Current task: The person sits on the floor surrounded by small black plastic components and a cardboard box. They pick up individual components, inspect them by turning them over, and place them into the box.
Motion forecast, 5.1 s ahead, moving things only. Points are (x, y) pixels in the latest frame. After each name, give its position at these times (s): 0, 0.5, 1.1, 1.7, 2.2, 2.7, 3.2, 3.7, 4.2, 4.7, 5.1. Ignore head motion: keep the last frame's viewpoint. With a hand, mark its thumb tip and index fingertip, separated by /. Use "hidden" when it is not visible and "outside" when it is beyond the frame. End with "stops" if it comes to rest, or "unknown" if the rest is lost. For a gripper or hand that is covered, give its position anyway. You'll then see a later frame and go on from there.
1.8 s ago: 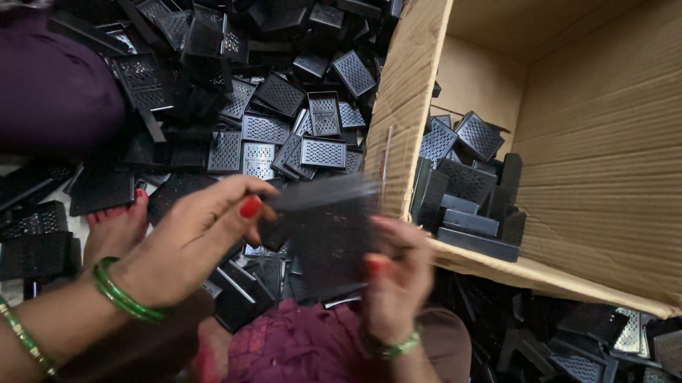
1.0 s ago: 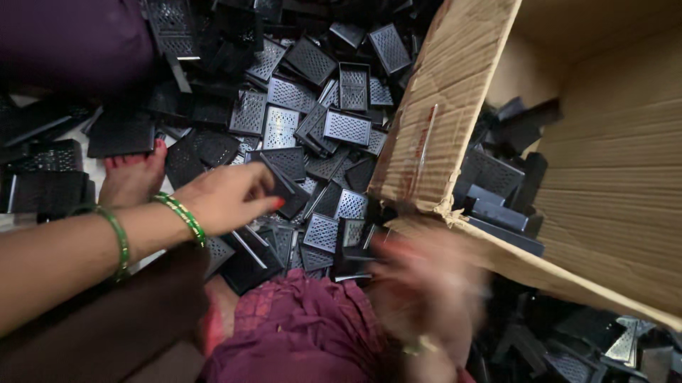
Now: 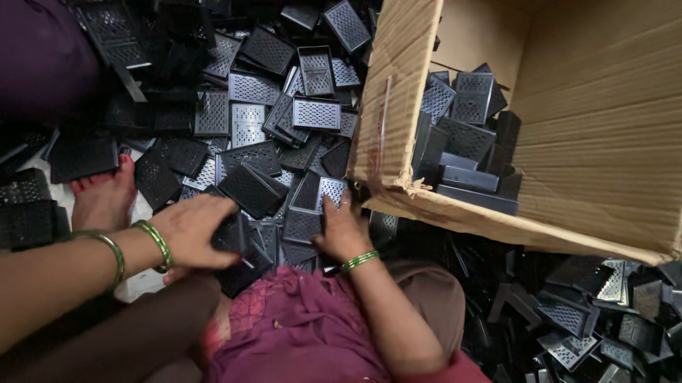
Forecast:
black perforated case half: (232, 234) (250, 190) (277, 189) (251, 177) (235, 163) (253, 171) (254, 169) (258, 181) (264, 184) (258, 156) (277, 32)
black perforated case half: (331, 195) (286, 207) (300, 205) (237, 232) stops
left hand: (230, 260)/(234, 211) (245, 220)/(247, 175) (268, 229)/(274, 171) (247, 183)/(236, 146) (237, 182)/(223, 137) (247, 202)/(250, 155) (250, 204)/(254, 150) (249, 218)/(258, 152) (250, 178)/(257, 162) (244, 185)/(242, 163) (260, 97)/(239, 45)
right hand: (317, 239)/(326, 192) (275, 237)/(289, 170) (281, 232)/(292, 172) (241, 239)/(238, 197) (262, 200)/(271, 158) (270, 200)/(265, 152) (270, 207)/(268, 152) (262, 222)/(270, 163) (264, 194)/(282, 157) (276, 180)/(270, 175) (251, 203)/(261, 174)

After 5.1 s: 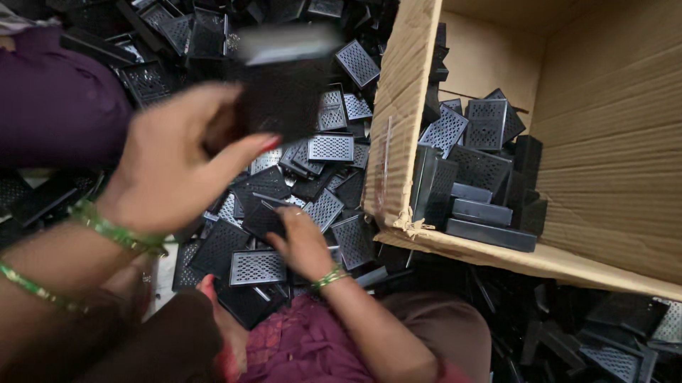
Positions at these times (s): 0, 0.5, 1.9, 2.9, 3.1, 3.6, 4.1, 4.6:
black perforated case half: (283, 85) (512, 182) (451, 199) stops
black perforated case half: hidden hidden (321, 272) (244, 214) (244, 215) (253, 208) (261, 183) (580, 125)
black perforated case half: hidden hidden (305, 200) (260, 215) (259, 217) hidden hidden hidden
left hand: (268, 146)/(249, 100) (492, 179)/(503, 147) (294, 289)/(305, 253) (250, 258)/(251, 212) (251, 264)/(256, 213) (239, 216)/(241, 207) (254, 215)/(249, 194) (494, 156)/(490, 138)
right hand: (270, 235)/(279, 206) (281, 243)/(281, 228) (306, 220)/(317, 192) (268, 255)/(263, 200) (267, 260)/(261, 201) (271, 229)/(275, 191) (284, 211)/(276, 202) (268, 246)/(269, 218)

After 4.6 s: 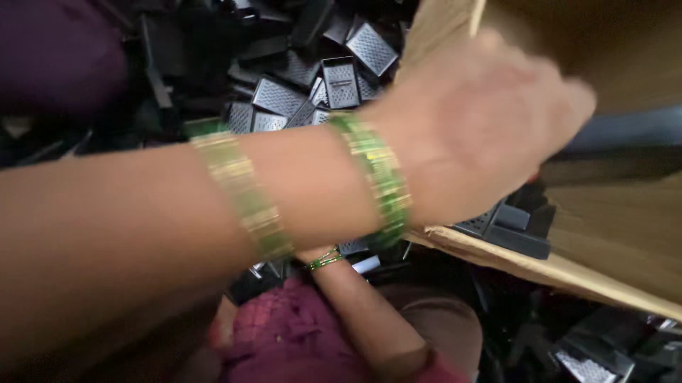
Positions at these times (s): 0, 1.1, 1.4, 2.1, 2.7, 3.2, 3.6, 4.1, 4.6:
black perforated case half: hidden (292, 198) (307, 188) (307, 176) (310, 177) (288, 201) (288, 189) (299, 180) (295, 183)
black plastic case half: hidden hidden hidden hidden (270, 201) (273, 202) (274, 187) (282, 177) (281, 183)
left hand: (525, 157)/(525, 136) (243, 285)/(262, 270) (252, 264)/(265, 244) (288, 255)/(286, 246) (255, 203)/(244, 195) (276, 204)/(262, 187) (275, 206)/(271, 156) (279, 210)/(280, 156) (280, 224)/(279, 159)
right hand: (263, 222)/(267, 193) (289, 215)/(297, 178) (301, 200)/(313, 165) (292, 193)/(309, 151) (292, 194)/(309, 155) (282, 197)/(288, 166) (289, 194)/(294, 158) (292, 204)/(301, 156) (289, 225)/(299, 152)

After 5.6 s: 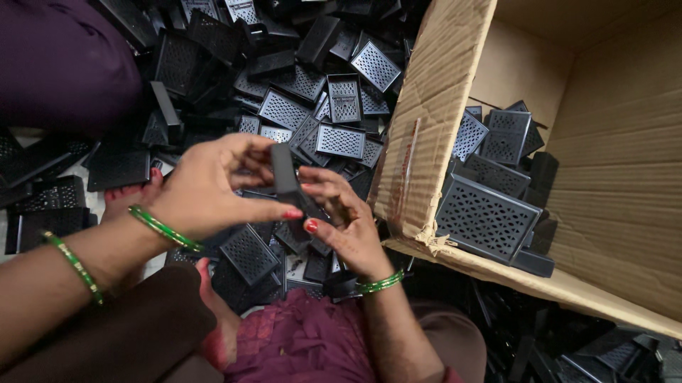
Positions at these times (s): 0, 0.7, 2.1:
black perforated case half: (311, 207) (323, 201) (327, 205)
black plastic case half: (286, 183) (286, 178) (301, 194)
left hand: (285, 216)/(281, 154) (286, 213)/(289, 148) (297, 238)/(307, 168)
right hand: (307, 230)/(306, 192) (308, 225)/(316, 180) (305, 244)/(320, 182)

